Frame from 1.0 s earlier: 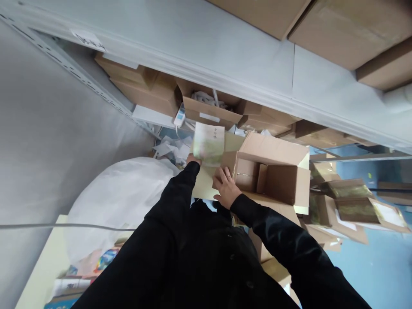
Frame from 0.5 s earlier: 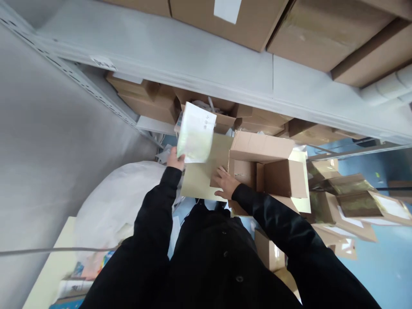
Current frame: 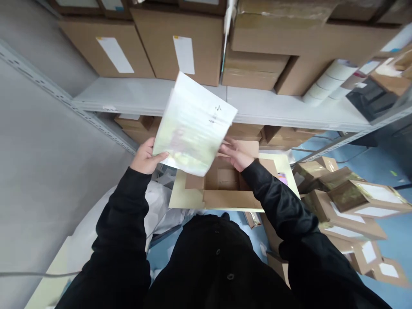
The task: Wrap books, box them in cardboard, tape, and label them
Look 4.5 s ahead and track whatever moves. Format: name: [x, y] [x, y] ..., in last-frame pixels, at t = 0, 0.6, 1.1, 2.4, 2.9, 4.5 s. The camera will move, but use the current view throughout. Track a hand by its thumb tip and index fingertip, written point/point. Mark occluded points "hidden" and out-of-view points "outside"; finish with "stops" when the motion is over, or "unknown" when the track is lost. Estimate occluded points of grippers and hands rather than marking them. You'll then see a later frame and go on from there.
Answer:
pale green and white book: [194, 125] [237, 166] [230, 180] [233, 181] hidden hidden
brown cardboard box: [225, 179] [225, 179] [225, 179] [234, 178] [227, 166] [226, 176]
orange and blue tape dispenser: hidden [278, 187] [278, 187] [278, 187] [278, 187] [266, 179]
left hand: [170, 153]/[166, 143] [216, 161]/[221, 157] [217, 173]/[224, 163] [201, 216]/[210, 182] [200, 175]/[199, 166] [220, 191]/[217, 167]
right hand: [222, 148]/[220, 139] [257, 176]/[256, 167] [248, 190]/[248, 181] [271, 210]/[262, 187] [251, 179]/[256, 167] [268, 186]/[268, 185]

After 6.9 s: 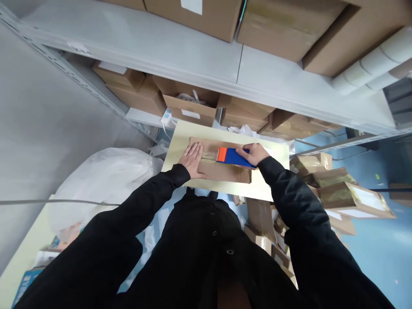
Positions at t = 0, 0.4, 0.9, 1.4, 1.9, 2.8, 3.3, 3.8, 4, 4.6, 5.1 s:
brown cardboard box: [220, 161] [219, 161] [217, 159] [218, 158] [214, 155] [214, 159] [214, 159] [215, 159] [214, 154] stops
orange and blue tape dispenser: [235, 157] [271, 166] [263, 168] [273, 172] [255, 163] [259, 174] [262, 180] stops
left hand: [209, 178]/[202, 147] [205, 177]/[200, 148] [258, 185]/[252, 156] [257, 184]/[253, 157] [254, 182]/[251, 168] [194, 160]/[185, 155] [196, 180]/[188, 167] [189, 150]/[187, 148] [192, 150]/[189, 147] [196, 152]/[190, 132] [258, 154]/[259, 147]
right hand: [236, 151]/[242, 157] [273, 158]/[279, 167] [268, 161]/[272, 169] [278, 165]/[279, 173] [252, 160]/[254, 158] unknown

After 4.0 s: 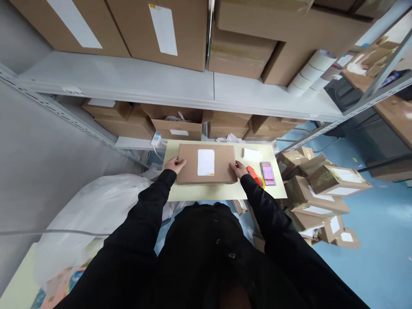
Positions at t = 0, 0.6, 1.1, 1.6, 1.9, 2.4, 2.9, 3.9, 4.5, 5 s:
white shipping label: hidden hidden [251, 155] [251, 155] [246, 150] [244, 154] [236, 149] [240, 159] [232, 169] [215, 183]
left hand: [185, 163]/[182, 161] [189, 164]/[180, 148] [245, 156]/[245, 149] [247, 151]/[242, 150] [245, 142]/[244, 142] [252, 148]/[249, 150] [246, 143]/[242, 144] [232, 155]/[230, 156] [219, 181]/[218, 182] [219, 187]/[217, 190]
right hand: [232, 165]/[231, 163] [229, 167]/[231, 163] [253, 161]/[249, 156] [255, 158]/[250, 159] [255, 152]/[252, 148] [253, 148]/[250, 151] [253, 155]/[250, 151] [240, 162]/[240, 149] [228, 184]/[218, 178] [218, 196]/[216, 186]

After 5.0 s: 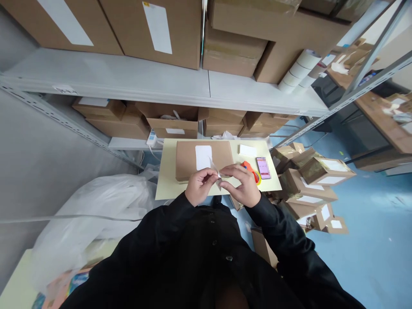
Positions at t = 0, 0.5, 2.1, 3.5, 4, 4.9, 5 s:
white shipping label: [216, 174] [213, 178] [230, 151] [215, 174] [222, 167] [225, 171] [225, 171]
left hand: [220, 176]/[218, 180] [216, 181]/[218, 185] [169, 117]/[167, 114] [202, 169]/[198, 169] [211, 163]/[204, 159] [214, 168]/[211, 170] [214, 171]/[211, 173]
right hand: [219, 184]/[217, 175] [219, 183]/[213, 181] [235, 154]/[234, 156] [231, 167]/[230, 169] [239, 160]/[238, 158] [240, 161]/[239, 163] [238, 160]/[238, 161]

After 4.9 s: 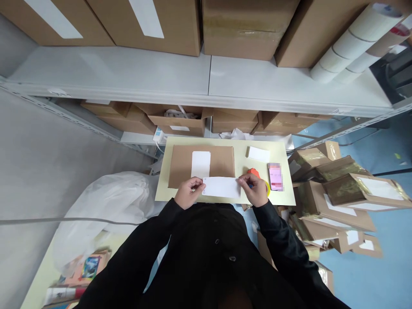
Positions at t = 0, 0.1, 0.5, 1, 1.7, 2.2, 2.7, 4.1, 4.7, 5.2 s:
brown cardboard box: [202, 165] [202, 165] [202, 165] [202, 165] [202, 165] [202, 176] [206, 173] [203, 174] stops
white shipping label: [221, 187] [220, 186] [217, 190] [215, 187] [228, 208] [236, 205] [227, 166] [203, 174] stops
left hand: [205, 186]/[203, 187] [205, 189]/[203, 191] [203, 198]/[203, 200] [200, 196]/[199, 199] unknown
right hand: [238, 180]/[238, 180] [236, 179]/[237, 178] [228, 178]/[228, 174] [227, 177]/[227, 174] [243, 197]/[246, 197] [243, 189]/[247, 187] [238, 167]/[244, 170] [199, 184]/[205, 166] [244, 179]/[254, 170] [232, 184]/[238, 178]

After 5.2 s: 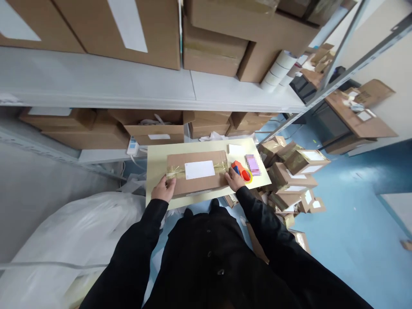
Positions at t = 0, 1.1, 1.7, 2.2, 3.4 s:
brown cardboard box: [198, 172] [343, 202] hidden hidden hidden
white shipping label: [200, 169] [343, 199] hidden hidden hidden
left hand: [174, 179]/[169, 176] [325, 216]/[317, 200] [231, 172]/[224, 170] [150, 234]/[146, 233] outside
right hand: [226, 173]/[228, 168] [378, 210]/[372, 208] [270, 167]/[268, 159] [193, 204]/[186, 196] outside

